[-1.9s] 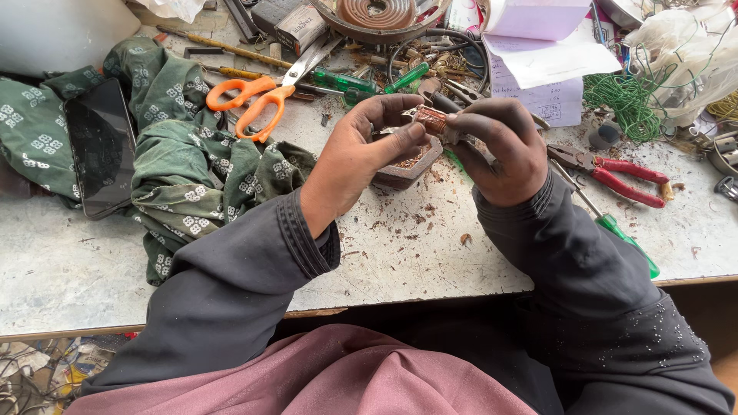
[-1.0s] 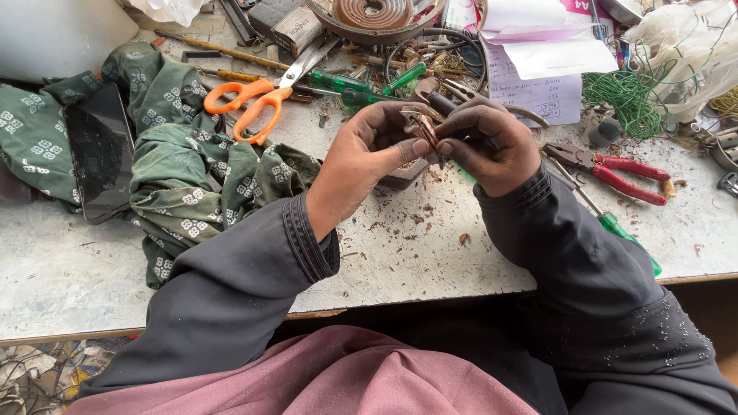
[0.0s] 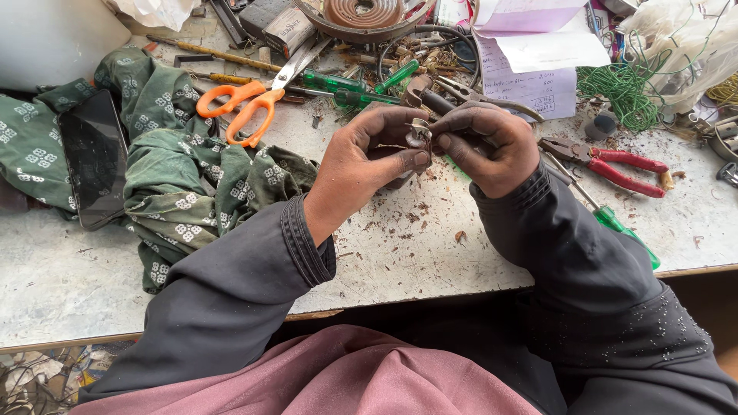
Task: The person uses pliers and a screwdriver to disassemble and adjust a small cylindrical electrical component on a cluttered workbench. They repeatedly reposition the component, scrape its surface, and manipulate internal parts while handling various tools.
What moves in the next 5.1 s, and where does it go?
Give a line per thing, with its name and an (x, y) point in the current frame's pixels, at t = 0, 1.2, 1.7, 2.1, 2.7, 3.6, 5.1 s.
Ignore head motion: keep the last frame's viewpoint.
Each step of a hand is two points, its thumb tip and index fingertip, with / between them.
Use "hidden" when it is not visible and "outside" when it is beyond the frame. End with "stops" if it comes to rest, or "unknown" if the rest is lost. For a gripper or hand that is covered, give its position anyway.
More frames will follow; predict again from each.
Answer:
small copper coil component: (420, 136) (425, 142) (416, 130) (413, 132) (400, 124) (400, 142) (395, 138)
green screwdriver with yellow collar: (452, 164) (452, 164) (452, 164) (443, 144) (478, 120) (484, 103) (468, 109)
left hand: (424, 159)/(426, 118) (418, 152)/(423, 116) (400, 131)/(407, 99) (398, 125)/(403, 98) (387, 115)/(385, 88) (391, 156)/(390, 127) (384, 155)/(382, 127)
right hand: (443, 142)/(439, 131) (444, 141)/(441, 132) (472, 107)/(468, 94) (451, 161)/(449, 133) (485, 126)/(480, 113) (518, 78)/(540, 52) (518, 86)/(545, 48)

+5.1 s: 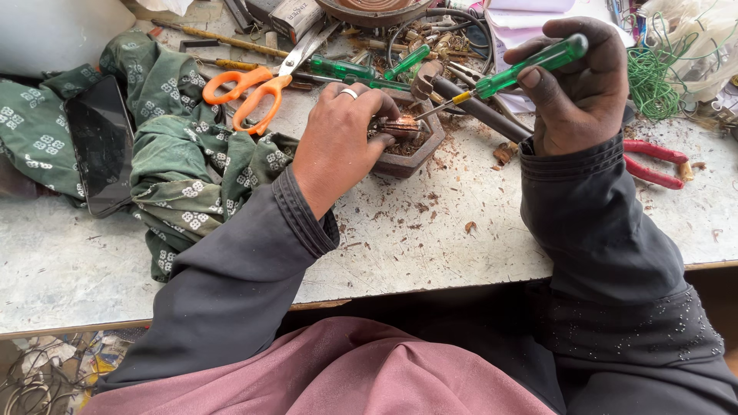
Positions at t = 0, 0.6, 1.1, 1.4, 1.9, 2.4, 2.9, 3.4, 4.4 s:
green screwdriver with yellow collar: (479, 90) (471, 97) (450, 116) (448, 124) (441, 114) (411, 97) (407, 100) (406, 93) (425, 138)
claw hammer with dark handle: (479, 110) (479, 110) (479, 110) (479, 110) (479, 110) (461, 93) (545, 66) (529, 131) (566, 201)
left hand: (389, 143)/(387, 115) (391, 142)/(385, 116) (390, 143)/(387, 116) (403, 139)/(403, 105) (433, 136)/(440, 96) (409, 116)/(413, 65) (414, 118)/(415, 62) (414, 110)/(414, 55) (441, 144)/(453, 97)
right hand: (529, 70)/(560, 29) (517, 76)/(546, 36) (475, 117)/(499, 83) (455, 137)/(480, 101) (449, 153)/(463, 81) (457, 119)/(459, 71) (543, 111)/(570, 43) (547, 197)/(564, 156) (555, 228)/(581, 168)

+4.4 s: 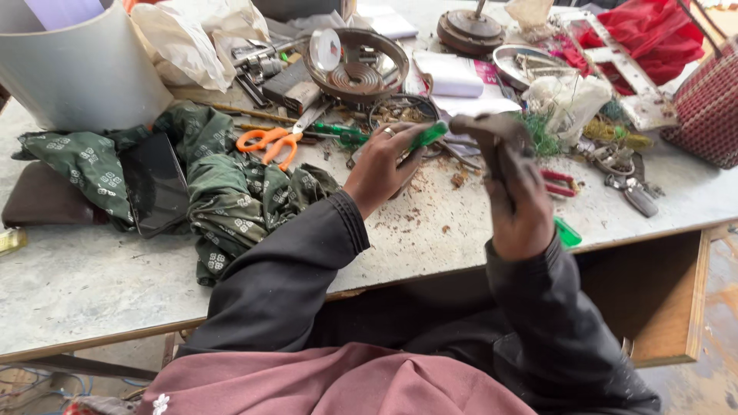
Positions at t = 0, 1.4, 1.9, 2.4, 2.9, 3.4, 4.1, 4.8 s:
green screwdriver with yellow collar: (423, 139) (420, 147) (421, 144) (415, 141) (394, 118) (395, 118) (387, 115) (380, 107)
claw hammer with dark handle: (498, 150) (579, 186) (571, 165) (491, 142) (484, 175) (501, 160) stops
left hand: (424, 154)/(431, 125) (422, 159)/(425, 138) (420, 158)/(422, 136) (417, 154)/(420, 136) (404, 133)/(403, 118) (401, 133)/(400, 114) (394, 127)/(400, 112) (384, 113)/(386, 95)
right hand: (496, 178)/(501, 141) (543, 214)/(573, 182) (531, 203)/(547, 178) (478, 183)/(481, 150) (476, 182)/(461, 157) (404, 172)/(398, 140) (394, 166)/(392, 145) (393, 168)/(392, 148)

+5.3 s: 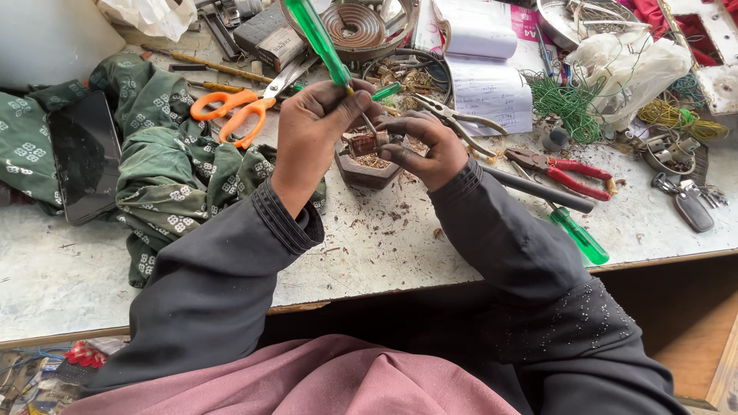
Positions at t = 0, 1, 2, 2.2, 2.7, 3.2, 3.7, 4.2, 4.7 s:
small copper coil component: (368, 143) (363, 125) (341, 82) (338, 85) (318, 99) (307, 97) (313, 103) (311, 112) (294, 120)
green screwdriver with yellow collar: (339, 74) (407, 156) (436, 121) (436, 124) (406, 125) (398, 136) (389, 164) (384, 170) (381, 171)
left hand: (361, 100)/(371, 89) (372, 140)/(372, 109) (328, 81)/(344, 66) (325, 77)/(336, 48) (306, 75)/(332, 64) (292, 71)/(320, 51) (302, 74)/(333, 72) (300, 78)/(330, 82) (261, 73)/(284, 93)
right hand: (382, 158)/(382, 127) (386, 155)/(422, 81) (449, 122)/(435, 111) (450, 123)/(441, 112) (405, 155)/(400, 110) (410, 160)/(391, 122) (395, 181)/(379, 149) (390, 186)/(372, 153) (389, 185)/(368, 158)

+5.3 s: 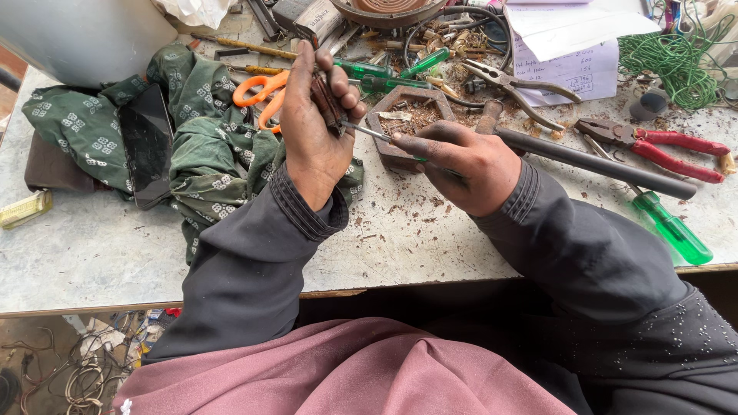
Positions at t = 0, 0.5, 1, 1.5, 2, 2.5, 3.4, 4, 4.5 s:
small copper coil component: (327, 103) (328, 105) (327, 105) (327, 95) (334, 106) (329, 107) (346, 111) (342, 104) (354, 104)
left hand: (297, 46)/(323, 66) (300, 53)/(322, 78) (298, 51)/(320, 77) (287, 55)/(315, 66) (305, 54)/(331, 77) (301, 53)/(328, 78) (319, 65)/(347, 83) (309, 51)/(344, 71) (341, 55)/(369, 34)
right hand: (427, 168)/(392, 138) (423, 169)/(392, 144) (424, 171)/(393, 144) (424, 165)/(402, 134) (425, 174)/(391, 146) (426, 172)/(391, 146) (421, 179)/(387, 156) (418, 175)/(401, 143) (429, 158)/(407, 127)

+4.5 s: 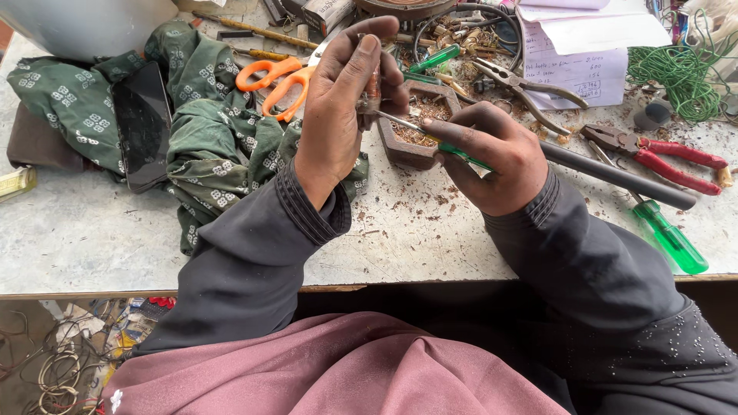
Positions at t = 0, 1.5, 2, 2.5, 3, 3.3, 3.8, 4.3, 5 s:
green screwdriver with yellow collar: (442, 143) (438, 153) (447, 162) (437, 160) (445, 167) (446, 165) (453, 175) (464, 121) (444, 129)
left hand: (362, 43)/(391, 23) (397, 67)/(412, 66) (405, 87)/(420, 91) (372, 70)/(391, 69) (393, 83)/(406, 88) (397, 83)/(414, 89) (355, 53)/(389, 52) (354, 51)/(389, 43) (372, 65)/(395, 57)
right hand: (443, 155)/(425, 122) (438, 171)/(420, 143) (444, 181)/(428, 153) (440, 178)/(414, 152) (444, 185)/(428, 156) (441, 186)/(425, 154) (452, 200)/(431, 167) (459, 143)/(453, 107) (446, 146)/(440, 115)

